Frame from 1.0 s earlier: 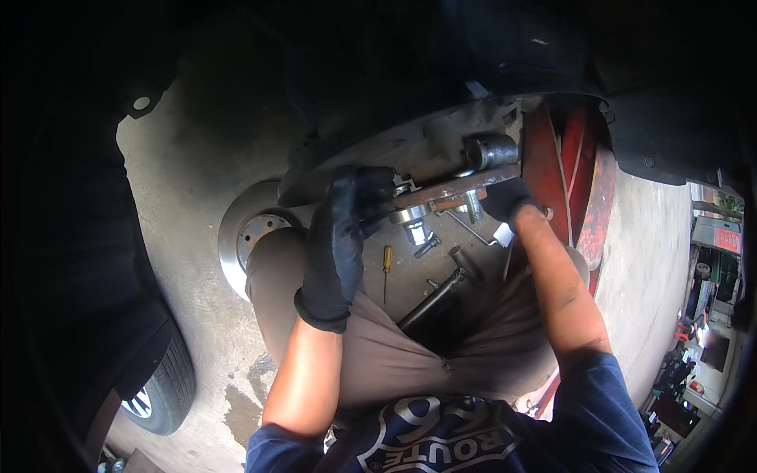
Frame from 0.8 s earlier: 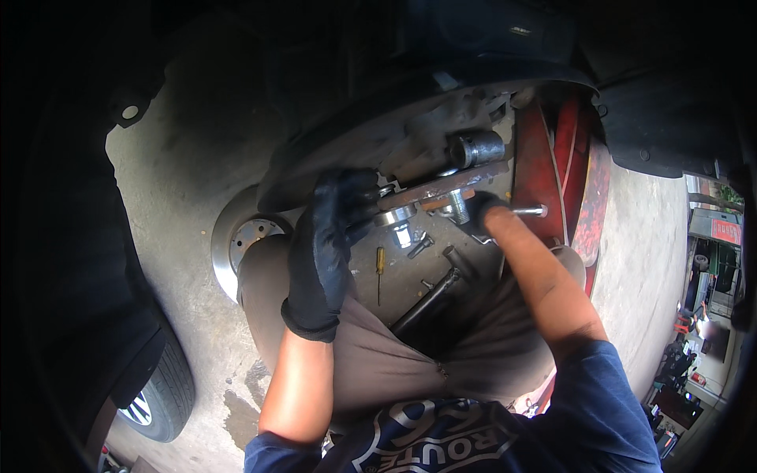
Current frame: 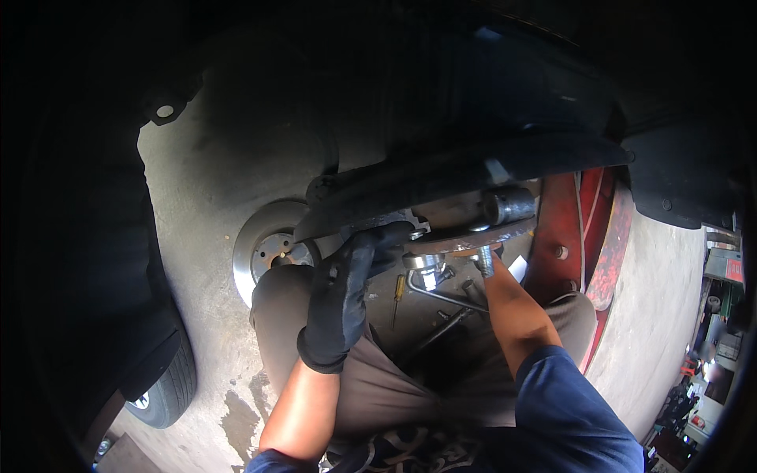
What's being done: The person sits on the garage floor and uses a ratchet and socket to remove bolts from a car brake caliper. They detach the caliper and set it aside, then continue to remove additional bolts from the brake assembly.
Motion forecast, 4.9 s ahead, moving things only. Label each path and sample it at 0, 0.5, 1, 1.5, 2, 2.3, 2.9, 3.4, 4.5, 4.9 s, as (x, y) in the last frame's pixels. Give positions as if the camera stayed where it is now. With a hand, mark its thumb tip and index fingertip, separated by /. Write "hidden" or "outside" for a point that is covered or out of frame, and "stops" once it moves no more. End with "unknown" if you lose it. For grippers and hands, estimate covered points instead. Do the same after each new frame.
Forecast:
L-shaped steel socket wrench handle: (447, 298) (447, 298) (447, 298) (447, 298) (472, 318) (485, 329) (501, 349) (507, 335) (508, 332) (494, 329)
chrome socket: hidden (451, 317) (441, 285) (438, 291) (436, 290) (435, 289) (433, 287) (436, 281) hidden hidden
left hand: (360, 252)/(387, 231) (383, 258)/(401, 230) (395, 245)/(419, 226) (419, 290)/(420, 215) (420, 286)/(421, 220) (407, 256)/(419, 225) (420, 304)/(416, 216) (435, 305)/(419, 215) (452, 274)/(428, 224) (438, 264)/(414, 228)
right hand: (462, 227)/(471, 224) (434, 327)/(461, 308) (430, 295)/(445, 282) (459, 280)/(460, 275) (443, 291)/(443, 286) (506, 330)/(504, 319) (539, 347)/(536, 336) (527, 331)/(526, 314) (558, 318)/(568, 305) (542, 306)/(551, 294)

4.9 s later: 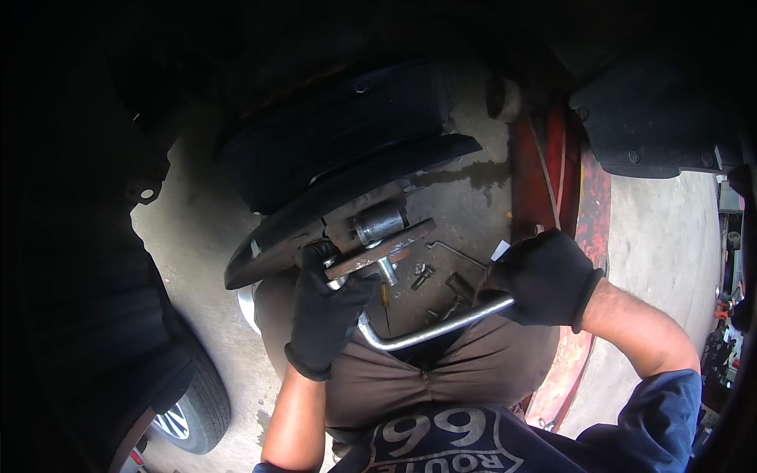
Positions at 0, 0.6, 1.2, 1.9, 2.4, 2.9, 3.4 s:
L-shaped steel socket wrench handle: (447, 328) (436, 317) (388, 342) (382, 342) (419, 375) (416, 358) (406, 355)
chrome socket: hidden (368, 325) (387, 330) (373, 291) (378, 285) stops
left hand: (372, 277)/(350, 249) (378, 301)/(373, 267) (382, 295)/(379, 268) (382, 297)/(388, 290) (373, 309)/(392, 294) (369, 298)/(390, 292) (365, 299)/(383, 288)
right hand: (496, 298)/(506, 283) (505, 307)/(519, 296) (383, 304)/(373, 293) (398, 326)/(389, 312) (460, 327)/(462, 326) (443, 321)/(443, 309) (447, 306)/(430, 277)

